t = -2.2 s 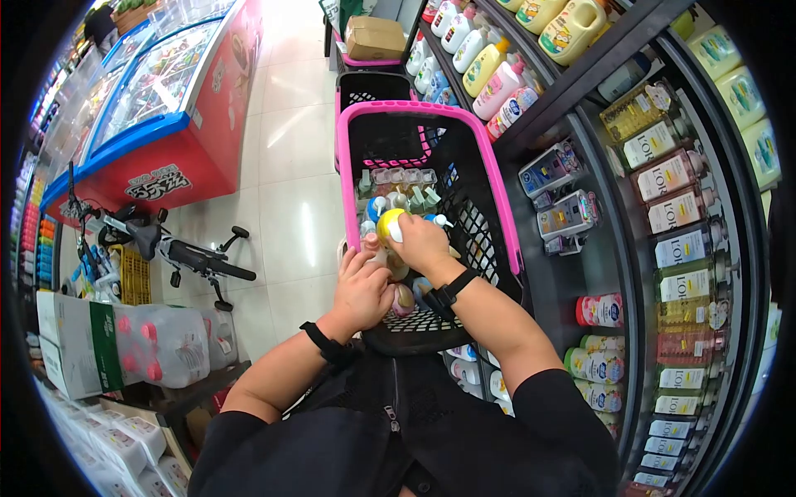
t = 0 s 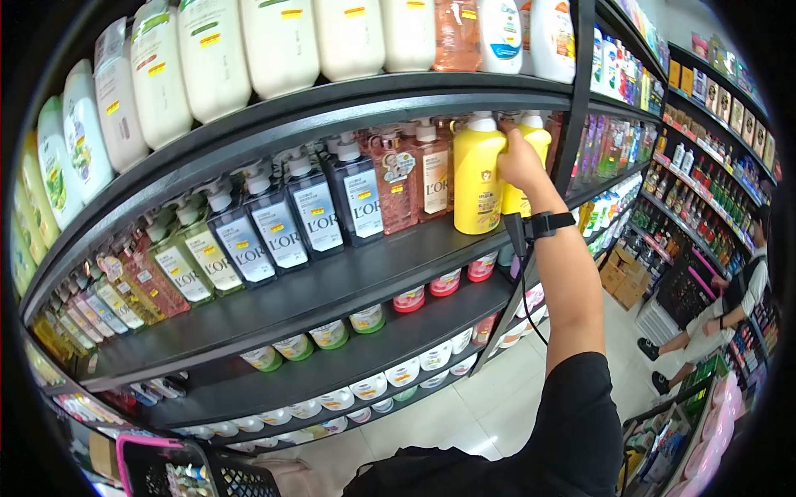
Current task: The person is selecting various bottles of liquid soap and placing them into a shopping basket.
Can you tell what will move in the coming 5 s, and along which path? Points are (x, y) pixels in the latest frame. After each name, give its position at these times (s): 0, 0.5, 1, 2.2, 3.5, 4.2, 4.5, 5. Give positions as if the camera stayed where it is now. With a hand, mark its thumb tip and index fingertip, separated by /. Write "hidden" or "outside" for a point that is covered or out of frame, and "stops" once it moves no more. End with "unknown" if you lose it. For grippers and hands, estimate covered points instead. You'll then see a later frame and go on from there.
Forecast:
large yellow pump bottle with handle: hidden (477, 187) (439, 278) outside outside stops

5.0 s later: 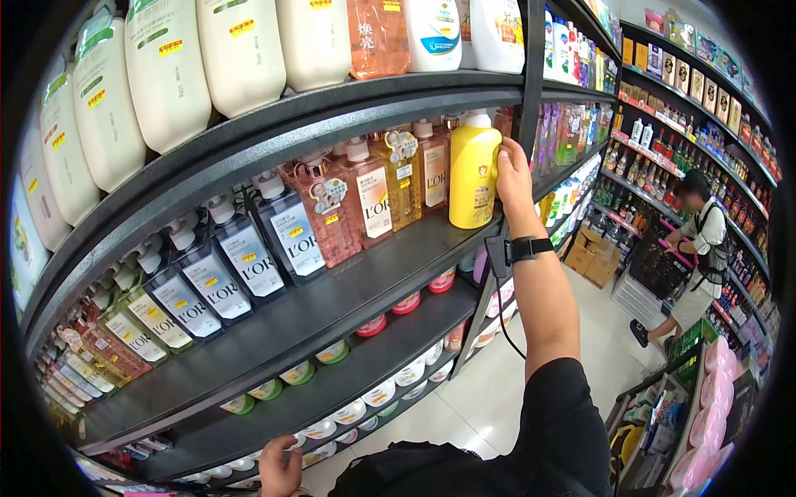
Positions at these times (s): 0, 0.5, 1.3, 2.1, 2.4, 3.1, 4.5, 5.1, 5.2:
large yellow pump bottle with handle: (474, 173) (474, 176) (330, 403) outside outside outside outside outside outside
left hand: (297, 453)/(294, 443) (288, 452)/(285, 445) (345, 445)/(288, 396) unknown
right hand: (501, 151)/(503, 140) (480, 147)/(475, 143) (328, 402)/(315, 380) unknown

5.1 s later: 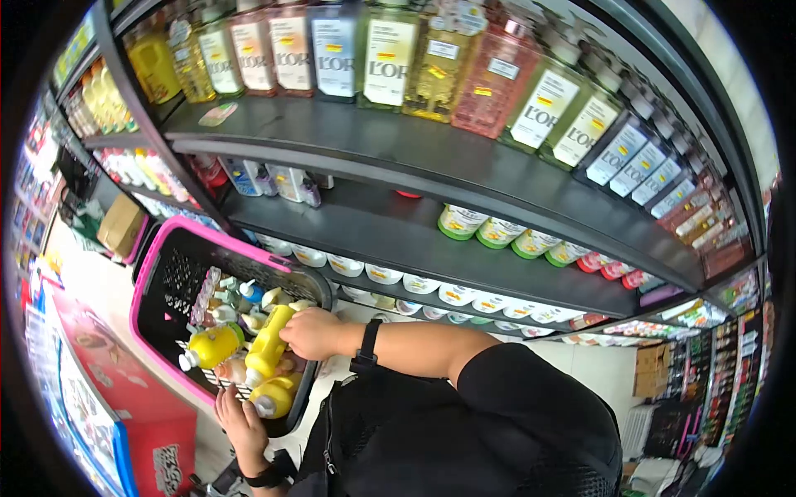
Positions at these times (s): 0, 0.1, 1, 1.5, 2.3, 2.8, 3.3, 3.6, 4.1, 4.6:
large yellow pump bottle with handle: (270, 343) (272, 341) (286, 327) (261, 338) (250, 334) (274, 321) (489, 347) (673, 308) (728, 287) (727, 261)
left hand: (248, 403)/(231, 385) (249, 389)/(232, 369) (273, 364)/(256, 352) (247, 357)/(232, 348) (252, 385)/(237, 374) (295, 411)/(276, 394) (396, 402)/(370, 343) (597, 360)/(592, 293) (712, 299)/(714, 270) (706, 280)/(707, 255)
right hand: (294, 346)/(296, 342) (296, 346)/(299, 342) (301, 348)/(295, 343) (290, 350)/(267, 318) (267, 349)/(256, 324) (292, 317)/(276, 289) (481, 352)/(470, 302) (661, 307)/(653, 280) (728, 273)/(722, 262) (734, 247)/(727, 241)

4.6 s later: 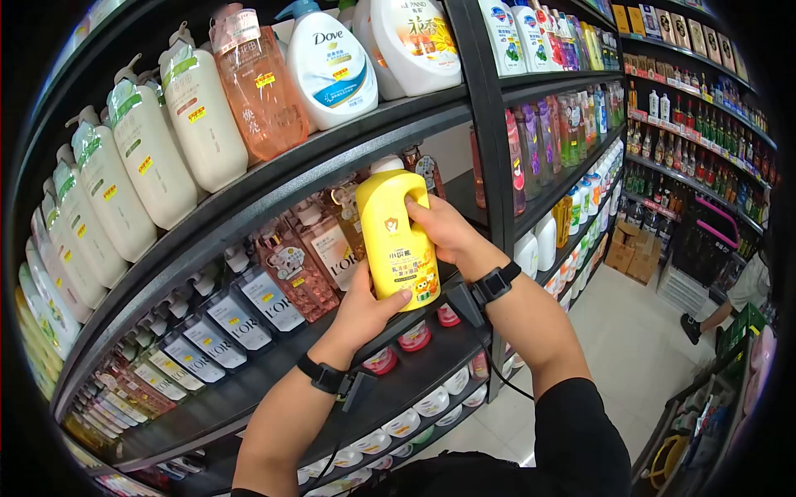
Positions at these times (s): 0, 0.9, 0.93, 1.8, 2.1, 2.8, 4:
large yellow pump bottle with handle: (398, 236) (430, 206) (430, 205) (444, 201) stops
left hand: (408, 291)/(389, 261) (450, 258)/(416, 239) (450, 258)/(416, 240) (459, 256)/(432, 238) (461, 255)/(434, 240) (446, 297)/(423, 274) outside
right hand: (403, 196)/(390, 207) (457, 253)/(466, 229) (457, 255)/(467, 231) (453, 286)/(469, 257) (454, 286)/(469, 257) (458, 309)/(475, 282) outside

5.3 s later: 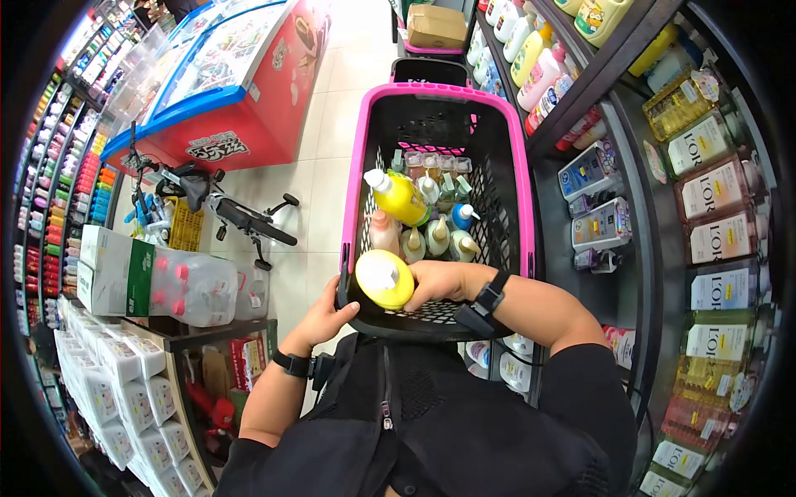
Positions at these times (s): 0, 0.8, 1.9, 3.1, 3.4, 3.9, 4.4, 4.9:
large yellow pump bottle with handle: (384, 278) (397, 353) hidden hidden hidden hidden hidden hidden
left hand: (357, 303)/(345, 273) (346, 354)/(397, 310) outside unknown
right hand: (407, 313)/(388, 300) (403, 414)/(419, 345) unknown

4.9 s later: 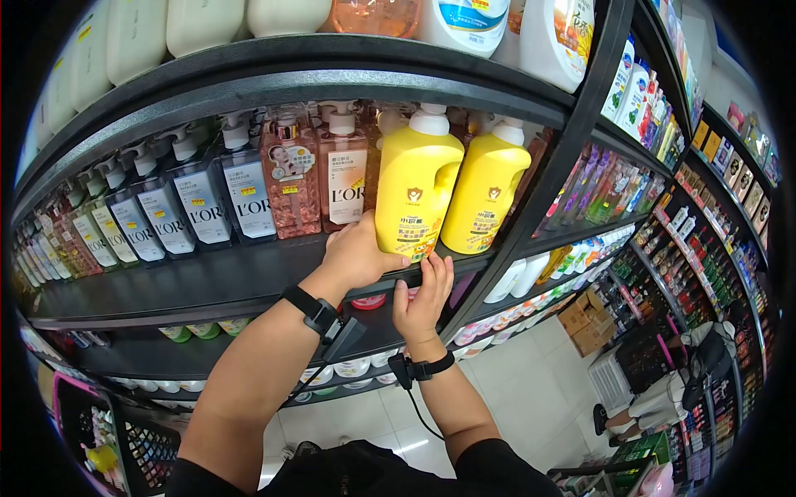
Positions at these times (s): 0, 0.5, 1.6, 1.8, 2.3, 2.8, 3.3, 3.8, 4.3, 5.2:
yellow pump bottle with green base: (102, 458) (102, 458) (102, 458) (102, 458) (102, 458) (105, 464) (104, 460) (85, 446) hidden (150, 446)
left hand: (404, 262)/(381, 224) (403, 262)/(377, 225) outside outside outside outside outside unknown
right hand: (400, 283)/(425, 258) (401, 283)/(425, 260) (307, 450)/(304, 430) (216, 423)/(212, 407) unknown

